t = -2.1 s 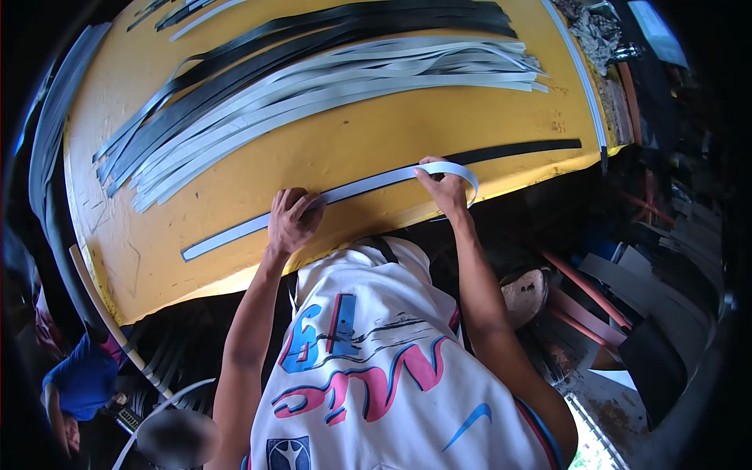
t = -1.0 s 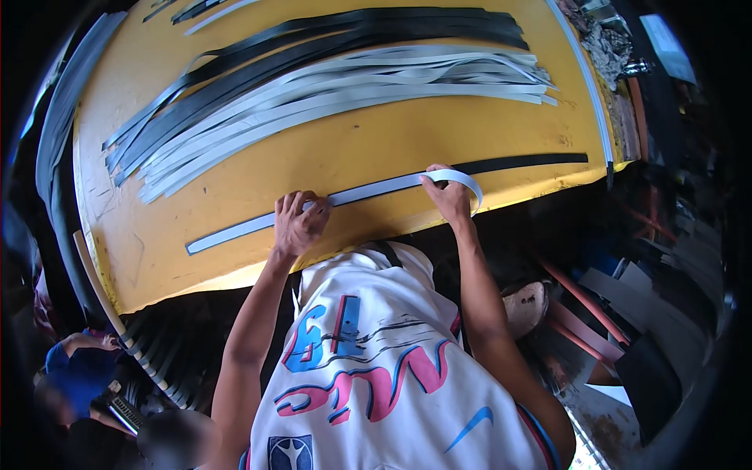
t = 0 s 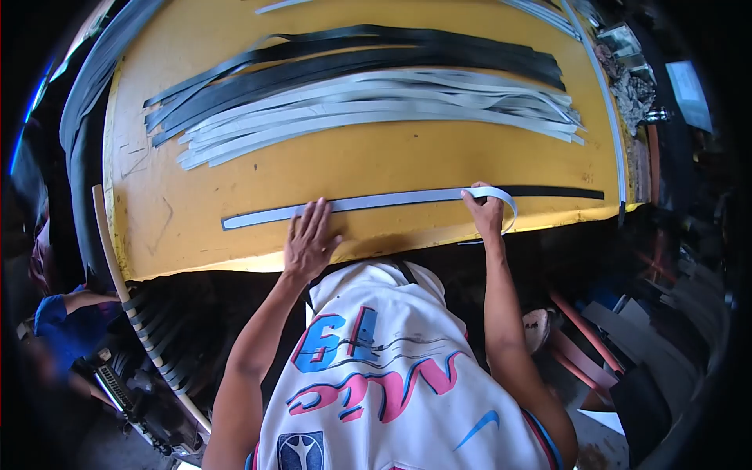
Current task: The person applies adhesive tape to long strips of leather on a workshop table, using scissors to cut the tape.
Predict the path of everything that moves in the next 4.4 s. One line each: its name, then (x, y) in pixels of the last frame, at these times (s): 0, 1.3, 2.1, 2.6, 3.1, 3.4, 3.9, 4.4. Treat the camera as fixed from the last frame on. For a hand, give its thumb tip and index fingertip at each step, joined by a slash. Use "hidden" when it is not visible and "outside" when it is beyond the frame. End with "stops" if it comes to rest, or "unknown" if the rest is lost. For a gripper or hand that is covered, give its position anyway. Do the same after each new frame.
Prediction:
long white strip: (399, 197) (474, 193) (477, 191) (478, 191) (479, 191) (480, 191) (483, 191) (486, 191)
left hand: (340, 238)/(327, 204) (464, 220)/(457, 185) (473, 199)/(476, 186) stops
right hand: (463, 193)/(471, 191) (557, 199)/(549, 187) (546, 202)/(546, 195) (545, 198)/(545, 192) (538, 192)/(538, 188) (536, 194)/(537, 188) stops

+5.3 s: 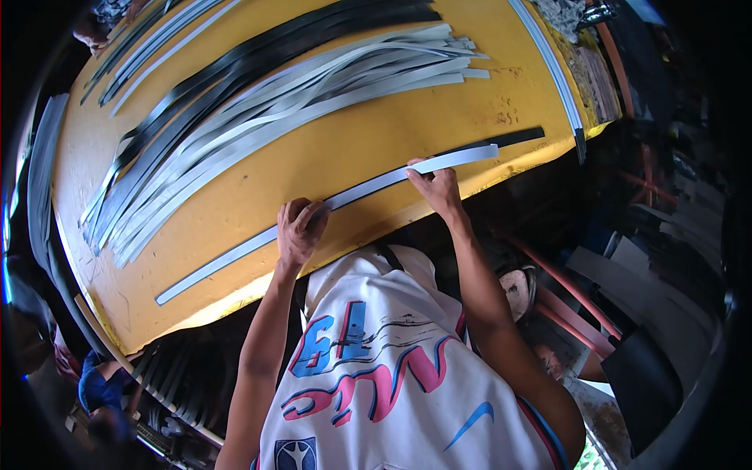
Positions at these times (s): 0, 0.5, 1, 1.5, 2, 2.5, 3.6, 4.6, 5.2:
long white strip: (341, 200) (342, 199) (339, 201) (334, 202) (338, 201) (348, 196) (396, 176) (394, 169) (389, 174)
left hand: (325, 214)/(320, 204) (325, 215)/(320, 203) (380, 223)/(381, 190) (319, 247)/(304, 216) (325, 247)/(308, 215) (412, 204)/(390, 165) (406, 182)/(408, 162) (417, 173)/(411, 157) (414, 171)/(413, 159)
right hand: (408, 172)/(412, 167) (406, 173)/(412, 166) (405, 173)/(411, 164) (407, 171)/(415, 162) (405, 173)/(413, 166) (413, 164)/(408, 162) (510, 142)/(510, 137) (508, 136)/(508, 131) (504, 132)/(503, 127)

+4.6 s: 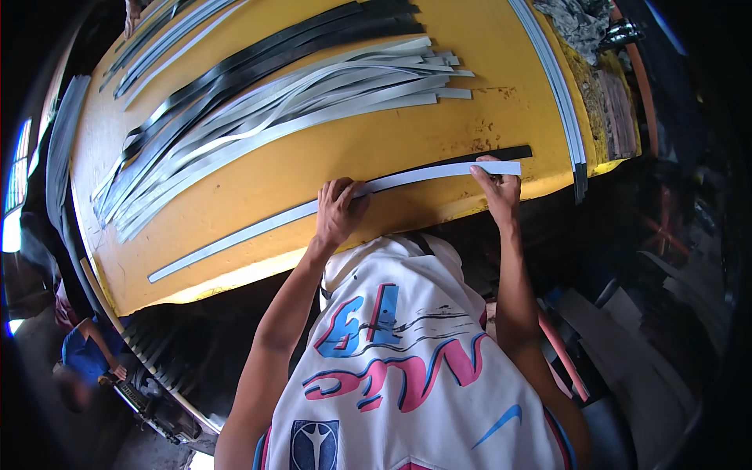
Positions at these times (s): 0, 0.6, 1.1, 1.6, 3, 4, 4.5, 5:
left hand: (367, 199)/(361, 183) (364, 198)/(363, 185) (365, 197)/(364, 185) (364, 199)/(362, 185) (378, 193)/(378, 181) stops

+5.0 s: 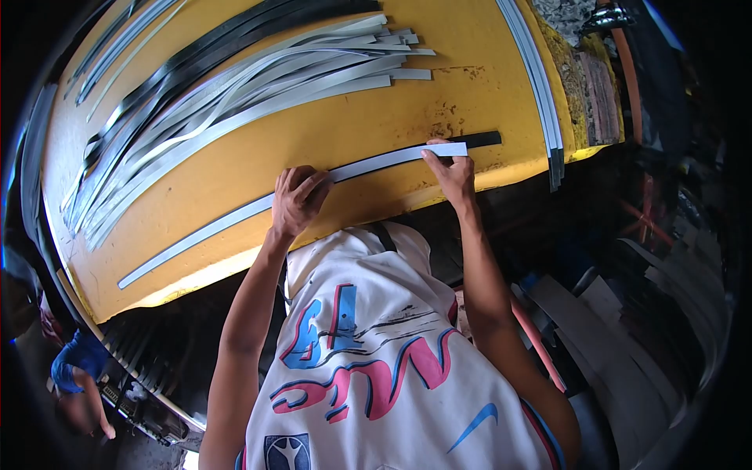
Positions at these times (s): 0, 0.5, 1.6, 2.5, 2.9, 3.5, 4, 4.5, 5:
long white strip: (301, 188) (302, 189) (311, 184) (330, 178) (347, 174) (346, 174) (349, 173) (352, 171) (356, 170)
right hand: (426, 151)/(431, 144) (425, 150)/(431, 145) (421, 154)/(430, 146) (423, 154)/(432, 146) (460, 146)/(468, 143) (457, 146)/(464, 141) (456, 146)/(464, 141) (457, 147)/(466, 141) (466, 145)/(470, 141)

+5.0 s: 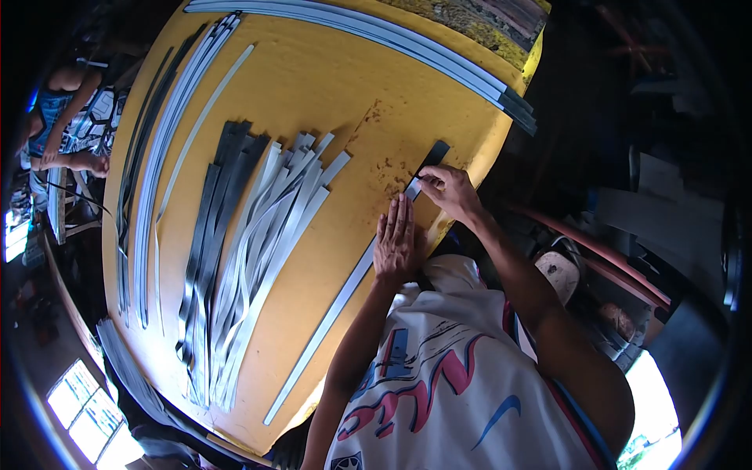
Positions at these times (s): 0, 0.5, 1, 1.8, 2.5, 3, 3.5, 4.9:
long white strip: (355, 277) (355, 277) (354, 278) (352, 281) (350, 281) (345, 289) (340, 296) (309, 354)
left hand: (423, 234)/(408, 200) (424, 236)/(408, 200) (423, 233)/(409, 201) (422, 234)/(409, 200) (422, 235)/(408, 202) (419, 237)/(405, 205) (373, 284)/(352, 267) (318, 359)/(297, 360)
right hand: (418, 185)/(421, 175) (424, 179)/(424, 172) (427, 177)/(425, 171) (434, 172)/(436, 166) (413, 185)/(438, 147) (435, 168)/(451, 147) (326, 267)/(310, 236) (341, 367)/(313, 359)

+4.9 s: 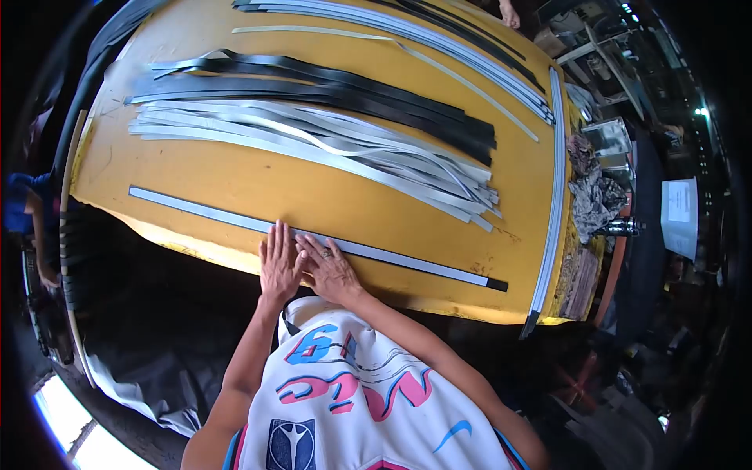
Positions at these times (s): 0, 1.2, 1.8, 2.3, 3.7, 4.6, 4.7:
long white strip: (303, 236) (264, 225) (303, 236) (385, 258) (558, 223) (567, 203) (565, 205)
long black leather strip: (341, 249) (286, 227) (316, 238) (379, 253) (536, 226) (546, 201) (545, 202)
left hand: (302, 249)/(284, 223) (168, 189)/(150, 194) (164, 185)/(145, 182) (250, 231)/(241, 219) (557, 202)/(556, 181) (537, 235)/(542, 210) (522, 242)/(526, 216)
right hand: (300, 278)/(301, 243) (474, 285)/(487, 275) (473, 281)/(476, 275) (495, 304)/(494, 296) (517, 372)/(515, 369) (542, 299)/(540, 294) (541, 299)/(540, 297)

